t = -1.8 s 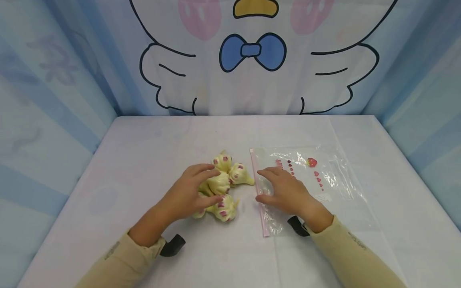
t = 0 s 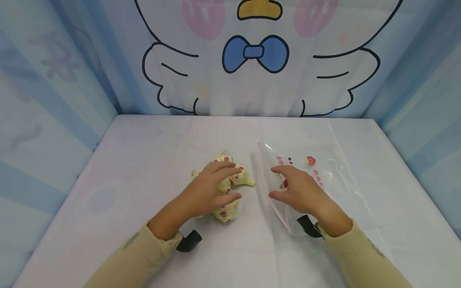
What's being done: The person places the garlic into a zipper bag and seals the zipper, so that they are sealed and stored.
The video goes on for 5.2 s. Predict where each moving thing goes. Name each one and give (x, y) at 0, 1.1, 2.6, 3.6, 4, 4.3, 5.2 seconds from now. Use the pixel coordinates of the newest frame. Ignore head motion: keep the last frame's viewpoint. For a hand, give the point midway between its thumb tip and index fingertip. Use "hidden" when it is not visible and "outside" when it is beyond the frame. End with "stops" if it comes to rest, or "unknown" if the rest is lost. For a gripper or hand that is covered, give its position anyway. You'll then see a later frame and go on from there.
clear zipper bag with pink print: (310, 187) (297, 188) (281, 165) (282, 172) stops
left hand: (242, 183) (262, 180) (252, 178) (248, 177) (252, 176) (256, 173) (227, 185)
right hand: (271, 181) (270, 180) (308, 153) (302, 166) (299, 165) (297, 164) (294, 161)

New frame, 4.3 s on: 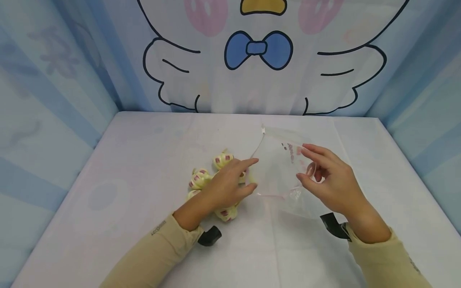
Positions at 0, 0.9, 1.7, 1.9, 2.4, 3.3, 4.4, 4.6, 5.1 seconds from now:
clear zipper bag with pink print: (286, 171) (285, 171) (286, 171) (286, 172) (286, 171) (285, 174) (280, 176) stops
garlic bulb with purple spots: (228, 213) (228, 213) (227, 208) (228, 208) (234, 207) (248, 180) (255, 178) stops
left hand: (258, 173) (228, 184) (232, 204) (231, 206) (236, 204) (243, 181) (254, 179) stops
right hand: (300, 163) (297, 161) (298, 161) (298, 161) (297, 161) (295, 165) (286, 166) stops

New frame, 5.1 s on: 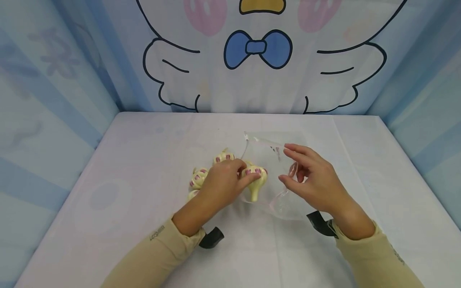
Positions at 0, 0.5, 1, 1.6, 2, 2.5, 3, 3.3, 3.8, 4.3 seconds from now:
clear zipper bag with pink print: (277, 175) (277, 175) (277, 174) (278, 171) stops
garlic bulb with purple spots: (254, 178) (257, 177) (274, 176) (276, 175) (280, 173) (287, 176) stops
garlic bulb with purple spots: (193, 195) (193, 195) (193, 195) (193, 195) (193, 195) (193, 195) (193, 195) (193, 195) (193, 195) (200, 203)
left hand: (254, 175) (252, 173) (254, 175) (249, 173) (248, 174) (248, 173) (247, 173) (227, 177) (206, 194) (204, 203)
right hand: (283, 164) (282, 164) (283, 163) (288, 160) (293, 157) (302, 153) (300, 155) (298, 156) stops

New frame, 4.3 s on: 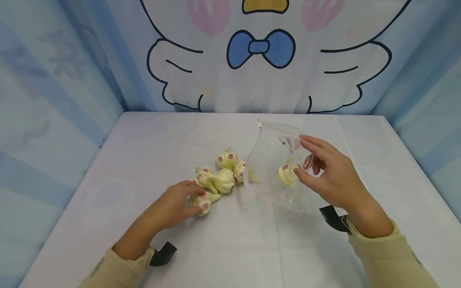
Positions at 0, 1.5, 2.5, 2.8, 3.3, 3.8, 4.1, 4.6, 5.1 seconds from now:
clear zipper bag with pink print: (281, 167) (282, 168) (280, 169) (278, 169) (276, 171) (272, 172) (272, 172) stops
garlic bulb with purple spots: (202, 202) (206, 193) (250, 174) (258, 175) (265, 179) (270, 179) (270, 181) (273, 183) (275, 184)
left hand: (206, 202) (208, 194) (251, 175) (258, 176) (267, 180) (270, 178) (270, 177) (271, 177) (275, 179)
right hand: (298, 156) (298, 156) (294, 159) (291, 159) (288, 160) (283, 160) (282, 159) (279, 160) (278, 161)

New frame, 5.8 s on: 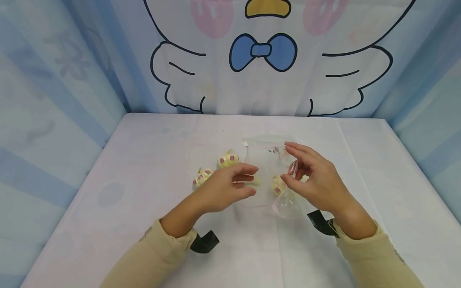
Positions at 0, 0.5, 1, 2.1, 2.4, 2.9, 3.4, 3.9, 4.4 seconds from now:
garlic bulb with purple spots: (203, 177) (203, 177) (203, 177) (203, 177) (201, 173) (200, 168) (205, 165) (212, 166) (226, 170)
left hand: (258, 181) (223, 172) (208, 173) (205, 174) (202, 170) (201, 166) (205, 164) (212, 166) (223, 170)

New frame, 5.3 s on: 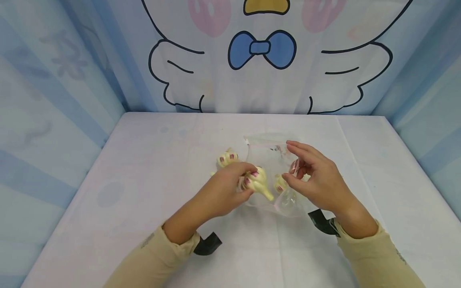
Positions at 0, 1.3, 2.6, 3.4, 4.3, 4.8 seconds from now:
garlic bulb with purple spots: (256, 180) (267, 189) (269, 186) (274, 182) (279, 182) (279, 182)
left hand: (256, 180) (265, 187) (269, 181) (270, 180) (222, 170) (218, 171)
right hand: (286, 161) (279, 161) (277, 162) (281, 159) (285, 158) (286, 158)

